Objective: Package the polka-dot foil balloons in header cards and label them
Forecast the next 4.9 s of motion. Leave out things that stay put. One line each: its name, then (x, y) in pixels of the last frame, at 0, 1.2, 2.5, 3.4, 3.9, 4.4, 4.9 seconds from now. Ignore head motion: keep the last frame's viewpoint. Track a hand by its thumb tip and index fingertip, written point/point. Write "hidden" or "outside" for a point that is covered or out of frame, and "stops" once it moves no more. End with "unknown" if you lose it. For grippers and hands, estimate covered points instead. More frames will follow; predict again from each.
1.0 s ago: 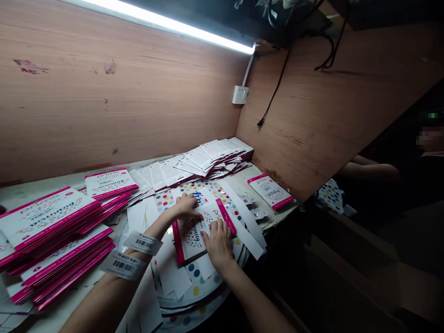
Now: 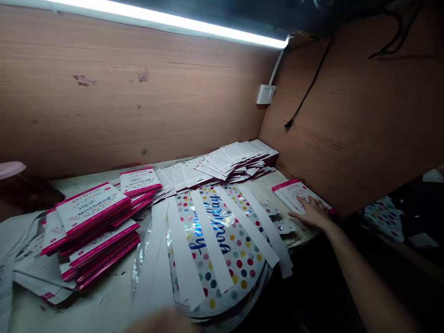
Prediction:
bundle of pink-edged balloon packets: hidden (217, 146) (220, 243) (219, 247) (207, 223) stops
white paper band: (212, 240) (212, 240) (212, 240) (212, 240) (212, 240) (224, 261) (224, 260)
barcode label: hidden hidden outside outside outside outside (129, 325)
right hand: (294, 208)/(299, 197) (235, 148)/(227, 146) (204, 184)/(198, 176) (237, 253)/(235, 241) (219, 217)/(223, 207) (191, 196)/(195, 195) (211, 224)/(205, 226)

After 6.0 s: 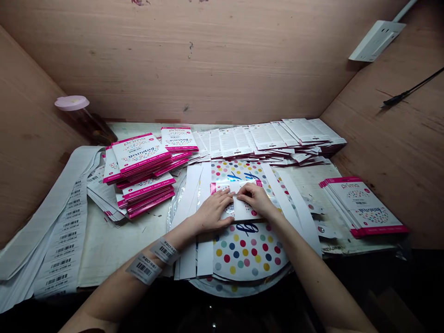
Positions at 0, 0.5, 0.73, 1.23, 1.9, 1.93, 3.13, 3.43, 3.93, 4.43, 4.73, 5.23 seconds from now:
bundle of pink-edged balloon packets: (239, 201) (238, 202) (240, 202) (239, 202) (238, 202) (238, 203) (241, 204) (244, 198) (396, 200) (378, 200) stops
white paper band: hidden hidden hidden hidden hidden hidden (304, 217) (304, 217) (304, 217) (304, 217) (304, 217) (278, 210)
white paper band: hidden hidden hidden hidden hidden hidden (285, 214) (285, 214) (285, 214) (285, 214) (255, 198) (250, 232)
barcode label: (165, 250) (169, 243) (171, 241) (176, 238) (242, 200) (241, 200) (240, 201) hidden hidden hidden hidden hidden
barcode label: (144, 268) (150, 258) (153, 258) (156, 255) (160, 252) (160, 252) (162, 236) (145, 232) hidden hidden hidden hidden
left hand: (233, 221)/(236, 206) (237, 225)/(238, 187) (239, 215)/(239, 185) unknown
right hand: (238, 196)/(239, 198) (237, 196)/(239, 198) (235, 195)/(240, 197) (182, 230)/(180, 224) (241, 192)/(244, 196) (241, 191)/(244, 196) (246, 219)/(252, 224) (256, 225)/(255, 216) (399, 197)/(397, 201) (320, 189)/(320, 187) (246, 216)/(250, 196) (250, 211)/(256, 194)

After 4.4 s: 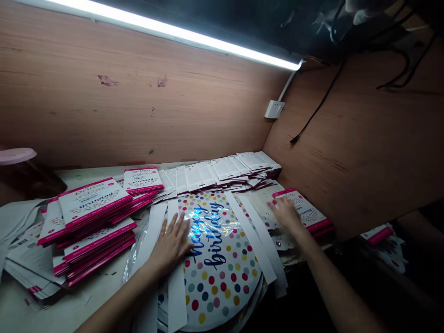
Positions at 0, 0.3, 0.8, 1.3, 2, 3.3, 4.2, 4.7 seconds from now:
bundle of pink-edged balloon packets: hidden hidden hidden (203, 174) (197, 173) (221, 238) (224, 244) (225, 253)
white paper band: (266, 237) (266, 237) (237, 234) (224, 216) stops
white paper band: (251, 236) (221, 226) (215, 263) (205, 230) stops
left hand: (195, 245)/(192, 221) (207, 257)/(210, 234) (208, 270)/(206, 240) (207, 269)/(210, 236) (179, 277)/(183, 253) (203, 251)/(196, 226) (204, 250)/(206, 244) (205, 254)/(204, 245)
right hand: (270, 208)/(271, 205) (214, 247)/(216, 225) (218, 242)/(222, 223) (209, 197)/(210, 187) (187, 191)/(182, 185) (257, 233)/(255, 226) (236, 179)/(228, 175) (251, 277)/(250, 250)

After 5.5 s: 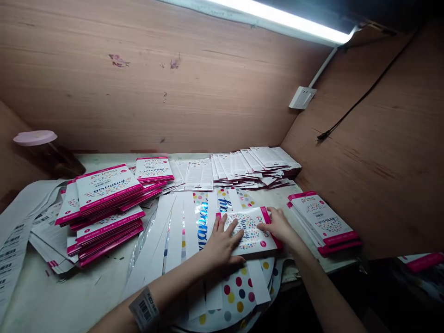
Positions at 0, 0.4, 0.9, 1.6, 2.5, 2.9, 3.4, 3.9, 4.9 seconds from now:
bundle of pink-edged balloon packets: (248, 231) (247, 234) (250, 232) (246, 236) (246, 237) (246, 237) (244, 237) (247, 236) (301, 224)
white paper band: (257, 276) (257, 274) (258, 278) (249, 240) (249, 238) (249, 237) (249, 239) (249, 238) hidden
barcode label: (144, 308) (146, 312) (148, 310) (150, 311) (163, 304) outside (249, 234) (247, 233) hidden
left hand: (247, 264)/(244, 232) (249, 266)/(244, 231) (248, 262)/(248, 228) (243, 255)/(246, 228) unknown
right hand: (257, 222)/(261, 210) (229, 190)/(231, 192) (256, 255)/(248, 246) (245, 229)/(248, 232) (175, 287)/(173, 278) outside (247, 224)/(250, 227) (246, 219)/(253, 214) unknown

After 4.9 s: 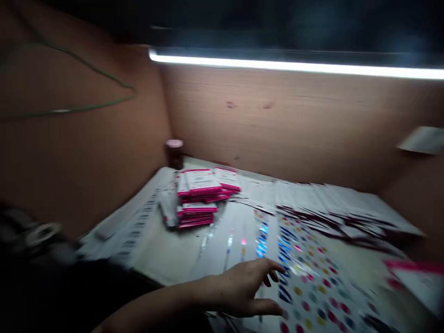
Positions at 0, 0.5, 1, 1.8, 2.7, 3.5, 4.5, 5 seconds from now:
long strip of barcode labels: (137, 227) (142, 215) (135, 259) (122, 327) (66, 304) (101, 270) (108, 273) (118, 263)
barcode label: hidden hidden hidden hidden (41, 332) outside outside outside
barcode label: hidden hidden hidden hidden hidden hidden (87, 299) outside
left hand: (281, 317)/(282, 270) (130, 228)/(125, 231) (114, 319)/(125, 311) (106, 325)/(116, 331) (32, 306)/(65, 288) (83, 258)/(100, 247) (96, 265)/(112, 251) (106, 252)/(118, 242)

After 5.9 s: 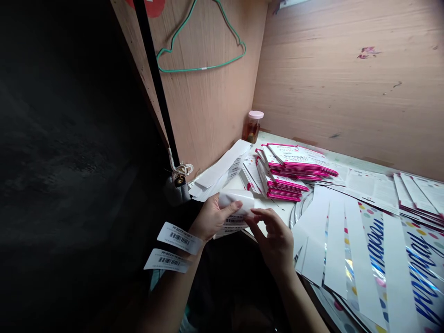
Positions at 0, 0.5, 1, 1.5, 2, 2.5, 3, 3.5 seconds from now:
barcode label: (180, 239) (183, 238) (198, 224) (188, 222) (190, 224) (195, 217) (191, 220) (191, 219)
barcode label: (167, 261) (171, 259) (186, 245) (178, 243) (180, 245) (187, 235) (182, 238) (183, 239)
barcode label: (234, 220) (236, 228) (176, 268) (165, 266) (167, 267) (177, 256) (171, 260) (172, 262)
barcode label: hidden hidden hidden (234, 216) (231, 218) (174, 306) (168, 279) (168, 281)
left hand: (245, 201)/(244, 197) (241, 197)/(241, 194) (247, 202)/(243, 198) (239, 202)/(238, 199) (235, 201)/(235, 196) (236, 192)/(235, 190) (233, 194)/(233, 192) (232, 196)/(230, 192)
right hand: (251, 221)/(252, 215) (255, 241)/(250, 242) (241, 218)/(253, 204) (246, 218)/(245, 212) (247, 220)/(243, 222) (204, 278)/(207, 285) (243, 219)/(246, 214) (247, 226)/(241, 227)

